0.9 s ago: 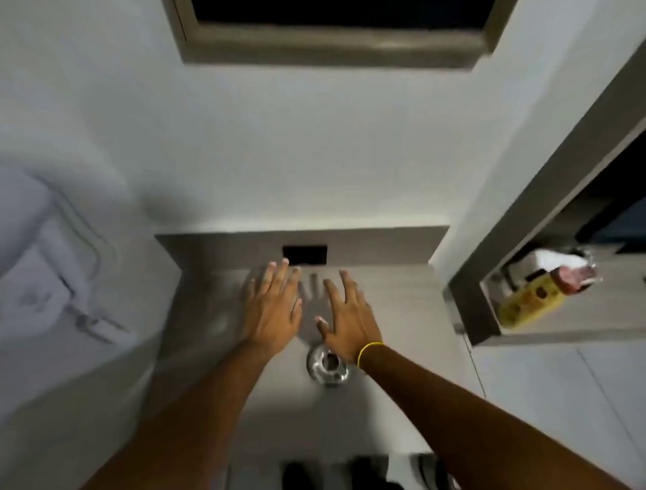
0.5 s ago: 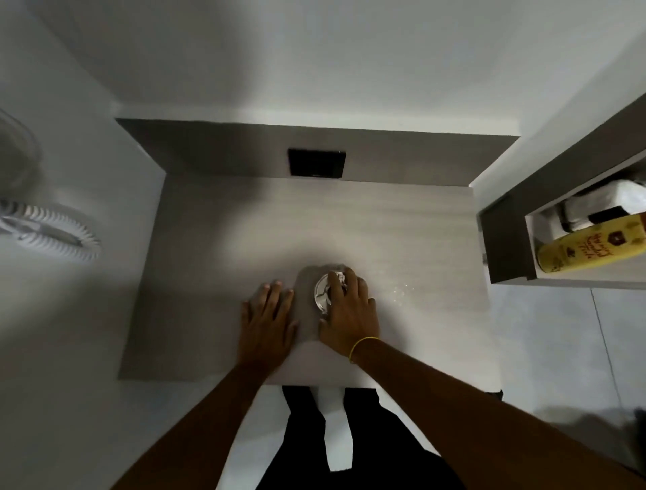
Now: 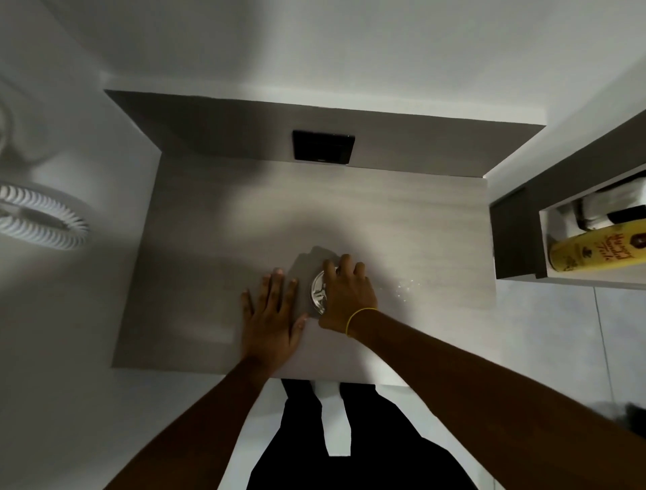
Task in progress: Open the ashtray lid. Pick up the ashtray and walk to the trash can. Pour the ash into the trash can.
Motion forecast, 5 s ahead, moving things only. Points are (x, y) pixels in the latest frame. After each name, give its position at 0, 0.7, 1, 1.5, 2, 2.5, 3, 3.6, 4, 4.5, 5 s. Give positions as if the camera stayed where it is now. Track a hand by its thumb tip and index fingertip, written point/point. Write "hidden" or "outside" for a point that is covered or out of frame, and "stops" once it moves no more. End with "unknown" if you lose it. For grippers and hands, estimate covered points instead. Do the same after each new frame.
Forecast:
round metal ashtray lid with center hole: (333, 291) (343, 292) (396, 301) stops
round metal ashtray bowl: hidden (330, 293) (330, 293) (330, 293) (341, 286) (518, 330) (548, 409) (485, 396) (481, 389) (475, 383) (475, 382)
left hand: (303, 316)/(289, 280) (305, 313)/(289, 279) (304, 313)/(289, 279) (303, 313)/(289, 279) (305, 301)/(301, 272) (458, 323)/(469, 294) (500, 383)/(521, 363) (511, 387)/(511, 363) stops
right hand: (320, 324)/(331, 271) (338, 323)/(339, 271) (383, 332)/(397, 273) (356, 306)/(372, 267) (359, 292)/(356, 259) (532, 352)/(548, 329) (542, 420)/(570, 406) (484, 402)/(487, 379) (477, 396)/(474, 372) stops

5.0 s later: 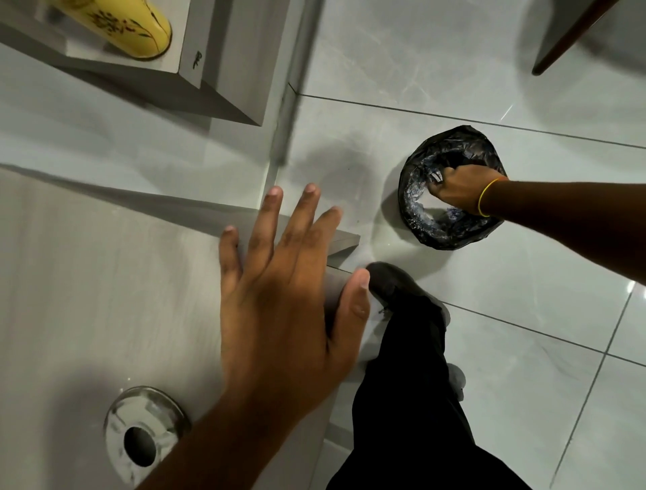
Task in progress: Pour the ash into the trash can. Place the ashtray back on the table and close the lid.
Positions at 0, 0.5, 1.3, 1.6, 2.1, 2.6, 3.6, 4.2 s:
round metal ashtray lid with center hole: (145, 437) (145, 437) (145, 437) (145, 437) (145, 437) (137, 437) outside outside
round metal ashtray bowl: (439, 179) (440, 179) (162, 308) outside outside outside outside hidden
left hand: (352, 265)/(329, 214) (355, 268)/(330, 219) outside outside outside outside outside outside
right hand: (455, 184)/(429, 179) (447, 185)/(427, 178) (226, 339)/(89, 337) outside outside outside/(72, 457) outside outside

